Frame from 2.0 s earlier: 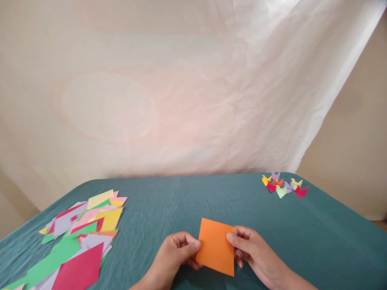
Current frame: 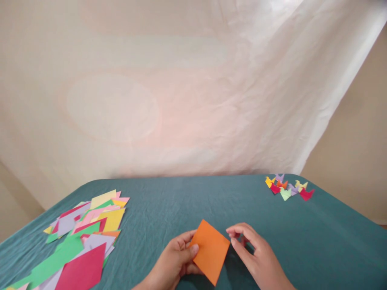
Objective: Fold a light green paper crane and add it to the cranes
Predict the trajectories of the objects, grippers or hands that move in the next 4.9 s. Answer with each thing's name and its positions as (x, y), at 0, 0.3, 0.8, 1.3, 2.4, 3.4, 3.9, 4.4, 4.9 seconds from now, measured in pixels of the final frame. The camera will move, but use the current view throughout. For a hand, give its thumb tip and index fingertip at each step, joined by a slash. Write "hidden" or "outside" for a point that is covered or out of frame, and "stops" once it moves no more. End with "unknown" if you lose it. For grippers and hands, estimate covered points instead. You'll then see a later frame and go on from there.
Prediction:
orange origami paper: (209, 251) (210, 249) (214, 248) (211, 259) (208, 247) (213, 261) stops
left hand: (203, 246)/(209, 231) (203, 245)/(212, 236) (208, 253)/(221, 251) (215, 270)/(219, 248) (206, 260)/(206, 233) (201, 276)/(202, 278) (201, 259)/(199, 267) stops
right hand: (234, 241)/(227, 237) (227, 256)/(222, 255) (226, 248)/(229, 258) (222, 262)/(226, 271) (224, 263)/(229, 271) (226, 278)/(233, 283) (231, 263)/(233, 272) (232, 262)/(236, 272) (231, 261)/(235, 270)

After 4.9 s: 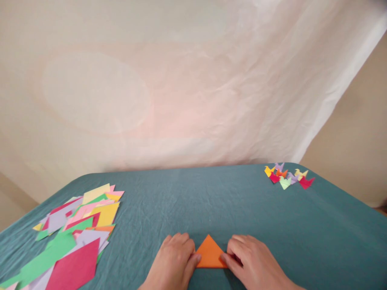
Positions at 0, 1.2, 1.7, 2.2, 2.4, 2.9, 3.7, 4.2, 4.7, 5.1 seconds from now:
left hand: (197, 253)/(193, 262) (195, 258)/(193, 265) (195, 253)/(193, 262) (195, 251)/(194, 260) (195, 251)/(194, 260) (195, 252)/(195, 261) (195, 251)/(195, 260) (196, 252)/(194, 261) (194, 253)/(197, 258) (199, 269)/(218, 272)
right hand: (229, 252)/(233, 261) (228, 256)/(234, 265) (229, 254)/(234, 264) (228, 254)/(234, 263) (228, 253)/(234, 264) (228, 253)/(233, 262) (228, 252)/(233, 261) (228, 251)/(234, 261) (228, 251)/(233, 261) (226, 256)/(221, 264)

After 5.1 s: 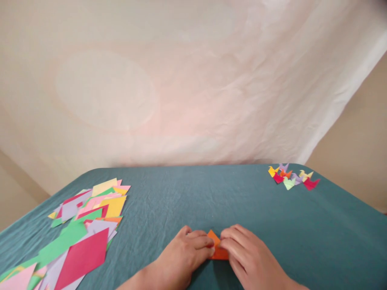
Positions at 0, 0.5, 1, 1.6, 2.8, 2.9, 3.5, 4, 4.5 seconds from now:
orange origami paper: (215, 246) (213, 246) (213, 248) (212, 248) (213, 250) (213, 254) (211, 250) (213, 240) (213, 236)
left hand: (202, 259)/(220, 263) (206, 263)/(220, 272) (201, 270)/(210, 269) (192, 264)/(190, 267) (199, 249)/(210, 243) (202, 248)/(204, 259) (195, 243)/(209, 248) (200, 250)/(210, 249) (200, 244)/(203, 252)
right hand: (228, 249)/(223, 256) (220, 266)/(217, 266) (226, 263)/(228, 268) (233, 263)/(236, 271) (229, 248)/(217, 245) (228, 247)/(218, 252) (222, 248)/(217, 254) (227, 242)/(223, 250) (228, 245)/(230, 253)

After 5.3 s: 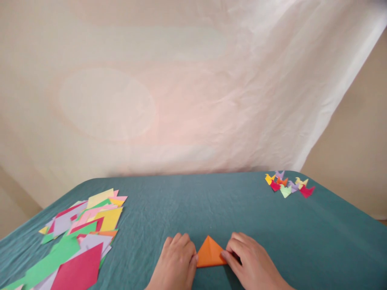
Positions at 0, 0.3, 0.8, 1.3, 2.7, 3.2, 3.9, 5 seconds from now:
left hand: (195, 253)/(195, 264) (194, 252)/(196, 261) (194, 252)/(195, 262) (194, 252)/(196, 262) (194, 253)/(195, 262) (194, 252)/(196, 260) (194, 253)/(195, 262) (198, 269)/(218, 258)
right hand: (229, 252)/(231, 260) (228, 251)/(232, 261) (228, 251)/(232, 260) (228, 249)/(233, 260) (228, 249)/(233, 258) (228, 249)/(233, 259) (228, 248)/(233, 259) (219, 275)/(209, 270)

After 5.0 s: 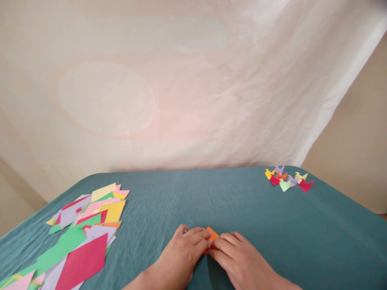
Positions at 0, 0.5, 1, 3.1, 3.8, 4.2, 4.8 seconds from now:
left hand: (199, 256)/(218, 246) (198, 259)/(215, 257) (190, 269)/(203, 256) (197, 249)/(205, 252) (199, 246)/(195, 253) (199, 238)/(196, 246) (198, 236)/(195, 246)
right hand: (219, 262)/(209, 257) (229, 256)/(222, 261) (239, 248)/(235, 261) (222, 253)/(218, 253) (226, 246)/(231, 256) (227, 240)/(229, 249) (227, 238)/(231, 248)

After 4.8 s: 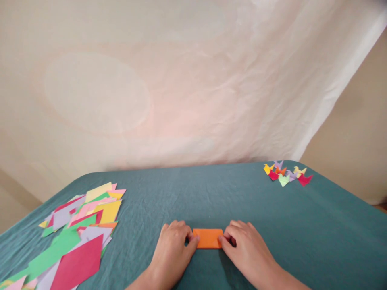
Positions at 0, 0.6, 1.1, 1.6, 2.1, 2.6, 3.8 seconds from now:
left hand: (196, 235)/(193, 245) (196, 235)/(192, 245) (196, 234)/(191, 245) (196, 234)/(192, 245) (196, 234)/(192, 245) (197, 234)/(192, 244) (199, 237)/(206, 241)

